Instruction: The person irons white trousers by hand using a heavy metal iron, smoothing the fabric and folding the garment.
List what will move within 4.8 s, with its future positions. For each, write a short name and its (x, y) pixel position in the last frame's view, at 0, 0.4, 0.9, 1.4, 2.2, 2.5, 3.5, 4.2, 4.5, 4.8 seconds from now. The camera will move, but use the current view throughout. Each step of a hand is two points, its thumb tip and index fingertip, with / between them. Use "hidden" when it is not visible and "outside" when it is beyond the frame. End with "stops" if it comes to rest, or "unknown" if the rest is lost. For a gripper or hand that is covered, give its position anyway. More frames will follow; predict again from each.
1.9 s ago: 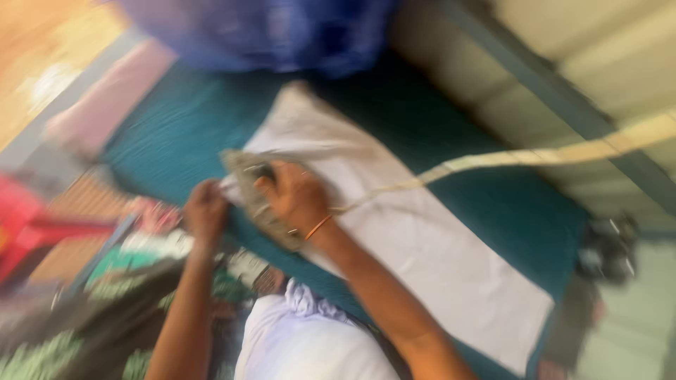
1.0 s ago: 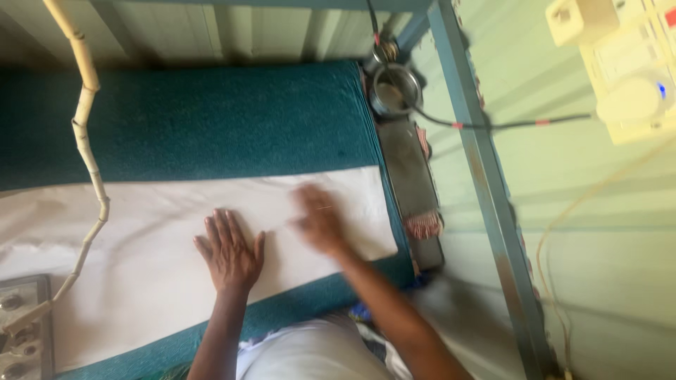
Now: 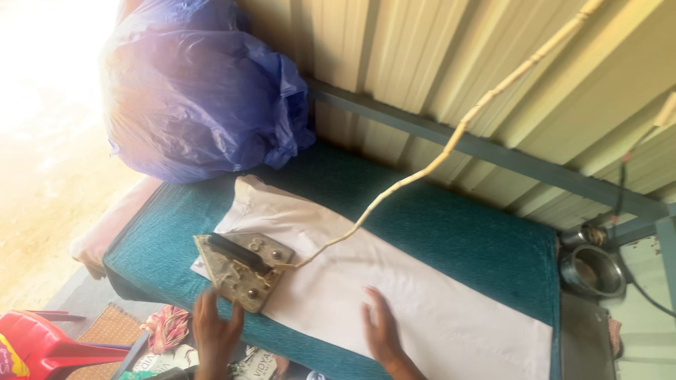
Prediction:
heavy metal iron: (243, 267) (250, 270) (256, 282) (353, 317) (359, 301) (346, 276) (327, 242) (308, 234) (302, 227) (300, 229)
white trousers: (364, 290) (364, 290) (364, 290) (364, 290) (345, 241) (338, 237) (338, 237) (323, 248) (326, 257) (328, 263)
left hand: (238, 305)/(226, 295) (223, 246)/(221, 236) (236, 253)/(233, 248) (325, 300)/(326, 284) (325, 209)/(323, 202) (302, 204)/(302, 198) (255, 188)/(250, 181) (248, 184)/(242, 187) (251, 197)/(247, 184) (254, 195)/(253, 183)
right hand: (365, 308)/(369, 291) (231, 247)/(241, 243) (227, 253)/(237, 257) (340, 300)/(338, 297) (340, 274)/(356, 277) (329, 245)/(346, 249) (306, 206)/(323, 216) (279, 206)/(297, 207) (271, 194)/(290, 201) (269, 194)/(284, 197)

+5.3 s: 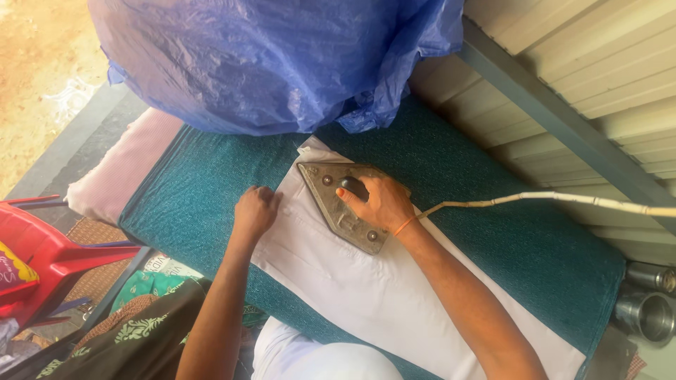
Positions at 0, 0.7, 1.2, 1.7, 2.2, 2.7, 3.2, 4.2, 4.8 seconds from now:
heavy metal iron: (352, 201) (327, 189) (331, 189) (399, 213) (474, 336) (494, 322) (467, 247) (531, 342) outside
white trousers: (396, 280) (395, 269) (392, 259) stops
left hand: (281, 196)/(271, 201) (275, 195)/(271, 195) (251, 224)/(244, 223) (241, 341)/(235, 334) (401, 303)/(394, 286) (410, 284)/(388, 247) (415, 313)/(402, 297) (410, 325)/(407, 310) (403, 329)/(399, 312)
right hand: (339, 193)/(359, 187) (312, 191)/(333, 182) (314, 197)/(319, 173) (397, 197)/(410, 182) (477, 329)/(481, 310) (501, 316)/(510, 314) (477, 232)/(486, 221) (545, 338)/(540, 330) outside

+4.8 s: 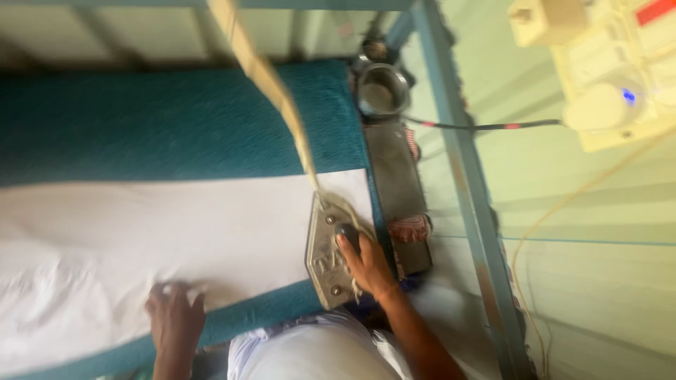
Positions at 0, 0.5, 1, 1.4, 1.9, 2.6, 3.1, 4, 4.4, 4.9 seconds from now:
heavy metal iron: (338, 249) (351, 209) (354, 212) (374, 246) (361, 245) (374, 265) (402, 261) (414, 196) (406, 168) (381, 173)
white trousers: (158, 253) (158, 253) (158, 253) (158, 253) (158, 253) (158, 253) (158, 253) (197, 236) (115, 253) (88, 265)
left hand: (201, 297)/(187, 288) (201, 299)/(188, 288) (200, 308)/(188, 301) (295, 310)/(300, 300) (282, 257)/(287, 246) (285, 257)/(286, 248) (369, 236)/(371, 229) (328, 219)/(332, 220) (193, 254)/(212, 242) (205, 252)/(214, 254)
right hand: (337, 239)/(341, 240) (359, 182)/(358, 207) (363, 187)/(358, 205) (384, 224)/(401, 205) (472, 92)/(558, 53) (379, 247)/(375, 249) (427, 248)/(413, 258) (432, 170)/(424, 192) (427, 136)/(419, 157) (253, 254)/(257, 235)

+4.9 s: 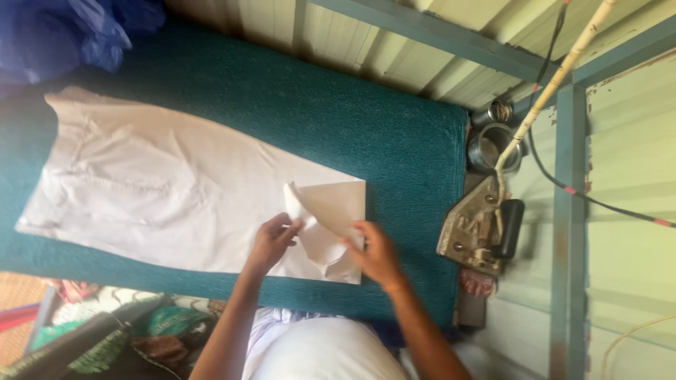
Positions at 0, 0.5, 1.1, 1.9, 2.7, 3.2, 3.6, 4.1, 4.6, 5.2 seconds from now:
white trousers: (195, 190) (185, 188) (185, 186) (207, 185) (184, 179) (196, 186) (263, 215) (275, 215) (229, 199) (257, 227)
left hand: (298, 223)/(299, 228) (261, 213)/(247, 214) (259, 218)/(251, 231) (104, 175)/(100, 176) (88, 139)/(75, 120) (106, 189)/(93, 189) (179, 222)/(174, 225) (196, 238)/(174, 240) (210, 234)/(213, 225) (176, 251)/(181, 247)
right hand: (343, 243)/(349, 228) (273, 247)/(276, 240) (288, 230)/(285, 228) (300, 252)/(297, 248) (289, 179)/(299, 182) (299, 206)/(308, 215) (372, 225)/(378, 229) (255, 233)/(258, 231) (243, 187)/(249, 168) (350, 234)/(364, 208)

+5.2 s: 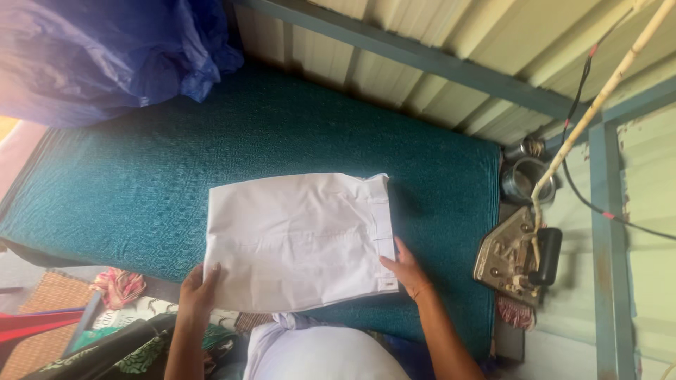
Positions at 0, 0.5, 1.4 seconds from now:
white trousers: (299, 241) (339, 239) (339, 242)
left hand: (217, 262)/(220, 260) (334, 263)/(319, 232) (308, 283)/(301, 249)
right hand: (380, 255)/(391, 231) (369, 256)/(368, 256) (347, 255)/(355, 226)

